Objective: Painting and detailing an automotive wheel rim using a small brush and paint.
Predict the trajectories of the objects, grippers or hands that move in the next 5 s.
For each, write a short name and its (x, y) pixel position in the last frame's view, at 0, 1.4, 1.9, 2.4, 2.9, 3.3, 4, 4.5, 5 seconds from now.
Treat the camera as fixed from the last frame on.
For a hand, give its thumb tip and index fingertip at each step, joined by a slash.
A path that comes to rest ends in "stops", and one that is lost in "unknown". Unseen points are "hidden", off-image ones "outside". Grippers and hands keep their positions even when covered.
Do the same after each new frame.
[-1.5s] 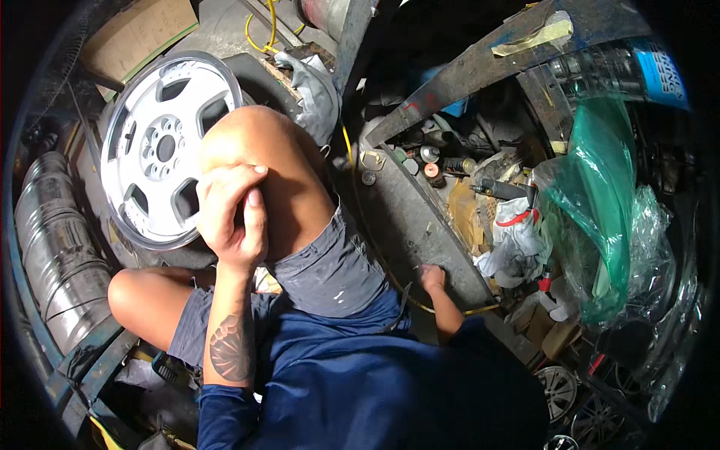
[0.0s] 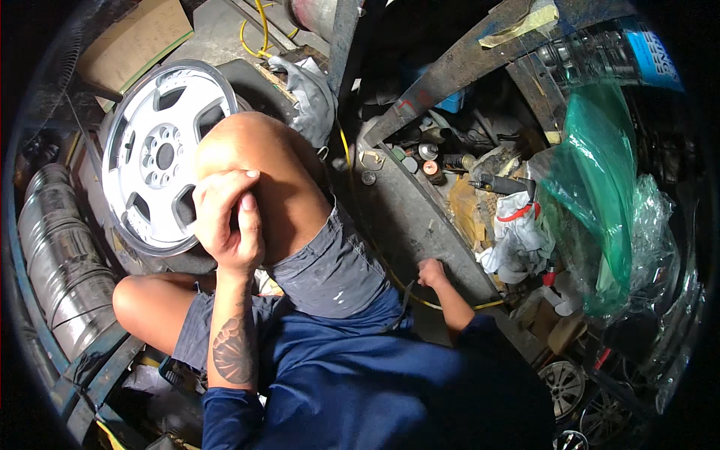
small round metal paint cup: (368, 178) (363, 180) (391, 207) (294, 294) (207, 262) (185, 230) (202, 249) (216, 238) (229, 243)
chrome spray paint can: (426, 151) (426, 151) (426, 151) (421, 141) (421, 154) (379, 256) (377, 287) (282, 317) (305, 336)
left hand: (249, 194)/(251, 178) (252, 213)/(252, 187) (373, 285)/(353, 231) (281, 266)/(313, 274) (188, 247)/(203, 243) (169, 227)/(177, 211) (191, 240)/(208, 222) (235, 239)/(229, 203) (267, 249)/(253, 209)
right hand: (426, 270)/(422, 266) (356, 188)/(373, 175) (378, 221)/(396, 198) (413, 148)/(431, 144) (416, 171)/(448, 148) (487, 263)/(432, 156) (393, 262)/(354, 233) (330, 299)/(255, 271) (322, 324)/(272, 308)

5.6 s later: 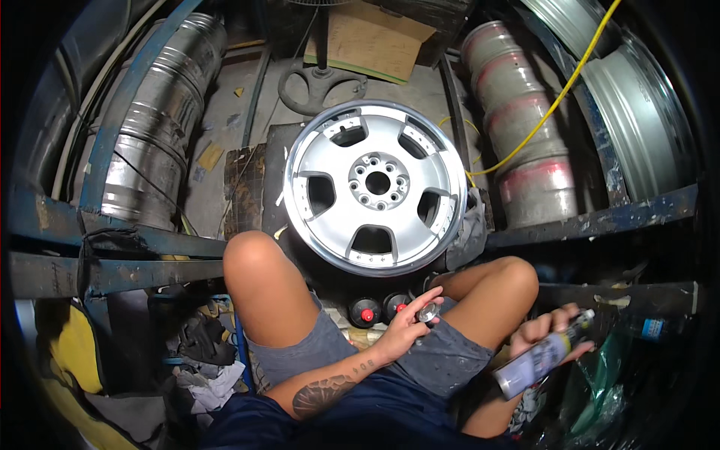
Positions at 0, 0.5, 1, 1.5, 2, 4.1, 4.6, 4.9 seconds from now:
small round metal paint cup: (429, 314) (431, 311) (424, 309) (397, 326) (409, 354) (440, 385) (545, 325) (530, 331)
chrome spray paint can: (543, 355) (534, 369) (481, 379) (472, 337) (458, 349) (550, 369) (502, 379) (498, 386)
thin detail paintbrush: hidden hidden hidden (532, 344) (521, 322) (456, 366) (555, 306) (539, 318)
left hand: (428, 331)/(437, 291) (418, 311)/(433, 295) (413, 300)/(425, 286) (401, 304)/(412, 327) (415, 336)/(430, 345) (438, 378)/(457, 383) (549, 318)/(557, 315) (533, 317)/(541, 321)
right hand: (590, 349)/(571, 307) (582, 350)/(560, 326) (566, 352)/(544, 327) (532, 334)/(507, 307) (519, 317)/(478, 308) (575, 352)/(557, 326) (538, 375)/(524, 347) (532, 382)/(523, 352)

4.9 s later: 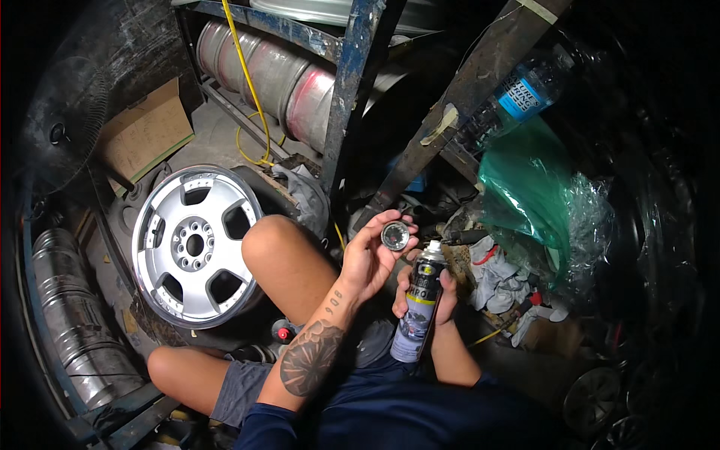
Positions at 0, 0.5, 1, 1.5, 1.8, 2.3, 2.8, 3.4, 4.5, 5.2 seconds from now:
small round metal paint cup: (395, 235) (377, 254) (378, 255) (384, 252) (394, 255) stops
chrome spray paint can: (420, 304) (401, 303) (396, 307) (406, 302) stops
thin detail paintbrush: (391, 216) (366, 235) (362, 236) (358, 236) (366, 236) stops
left hand: (381, 223)/(399, 215) (361, 242)/(378, 235) (367, 245)/(378, 234) (371, 241)/(380, 227) (386, 242)/(394, 228) (388, 245)/(398, 229) (386, 246)/(397, 228) stops
right hand: (449, 273)/(411, 256) (413, 291)/(410, 258) (390, 298)/(408, 258) (401, 284)/(423, 248) (397, 284)/(411, 251) stops

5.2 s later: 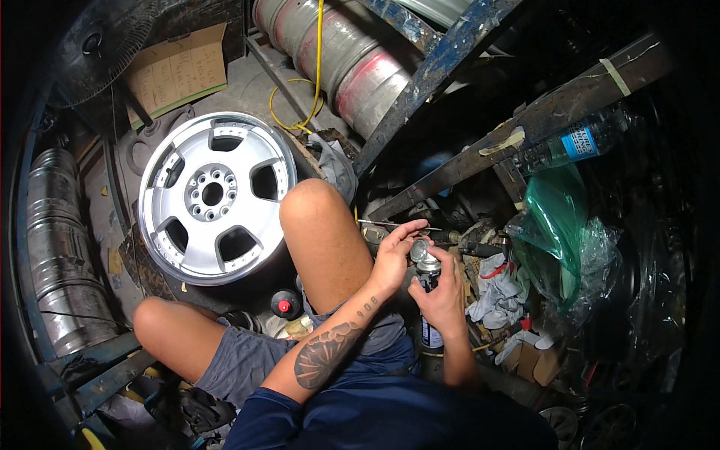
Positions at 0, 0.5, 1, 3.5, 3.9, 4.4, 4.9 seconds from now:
chrome spray paint can: (430, 297) (429, 297) (424, 324) (431, 300) stops
right hand: (417, 280)/(434, 249) (417, 281)/(433, 250) (432, 307)/(439, 275) (421, 282)/(438, 252) stops

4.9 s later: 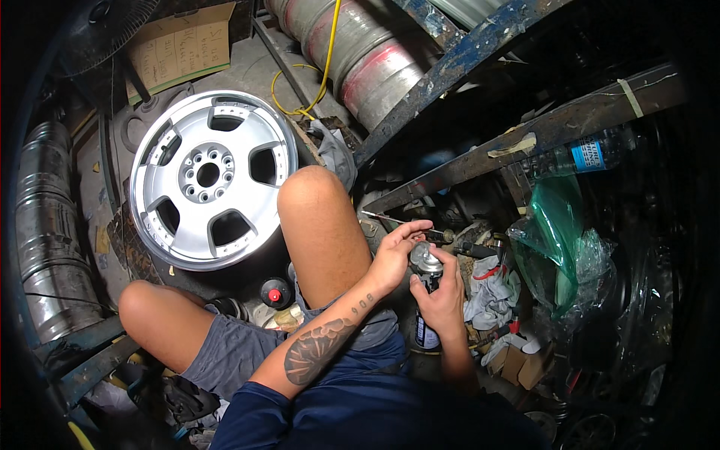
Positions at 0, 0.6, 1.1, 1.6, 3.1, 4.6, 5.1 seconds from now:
small round metal paint cup: (420, 253) (420, 253) (419, 252) (418, 250) (421, 253) (409, 189) (341, 221)
chrome spray paint can: (428, 298) (428, 299) (428, 299) (453, 318) hidden (426, 222) (420, 203)
thin detail paintbrush: (402, 223) (402, 223) (403, 223) (399, 222) (403, 223) (403, 140) (319, 177)
left hand: (413, 240)/(427, 223) (414, 240)/(427, 224) (413, 239)/(428, 223) (412, 236)/(426, 221) (413, 242)/(427, 224) (387, 164)/(414, 130) (311, 207)/(333, 162)
right hand: (416, 279)/(435, 249) (417, 279)/(436, 251) (416, 280)/(436, 249) (466, 287)/(438, 284) unknown

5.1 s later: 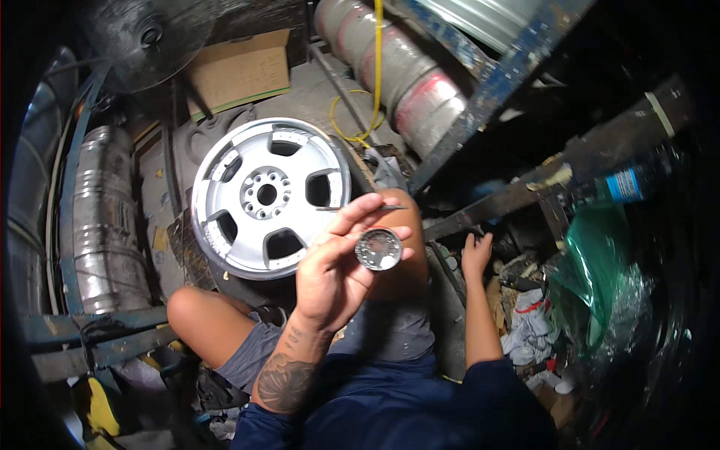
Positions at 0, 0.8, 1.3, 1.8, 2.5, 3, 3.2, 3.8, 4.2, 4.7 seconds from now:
small round metal paint cup: (379, 249) (300, 292) (283, 295) (203, 222) (226, 174) (239, 161) (224, 166) (225, 144) stops
thin detail paintbrush: (362, 208) (302, 259) (290, 261) (287, 131) (304, 167) (294, 162) (280, 145) (244, 106) (243, 107) (242, 113)
left hand: (352, 234)/(377, 195) (279, 278)/(297, 248) (261, 281)/(284, 250) (190, 220)/(200, 203) (214, 174)/(220, 161) (228, 156)/(239, 146) (212, 161)/(223, 148) (211, 140)/(222, 130) stops
right hand: (470, 235)/(476, 232) (332, 267)/(311, 240) (293, 280)/(280, 266) (282, 138)/(279, 140) (296, 174)/(299, 183) (287, 167)/(286, 173) (270, 150)/(270, 158) (239, 110)/(240, 109) (240, 108)/(240, 109) (239, 116)/(237, 116)

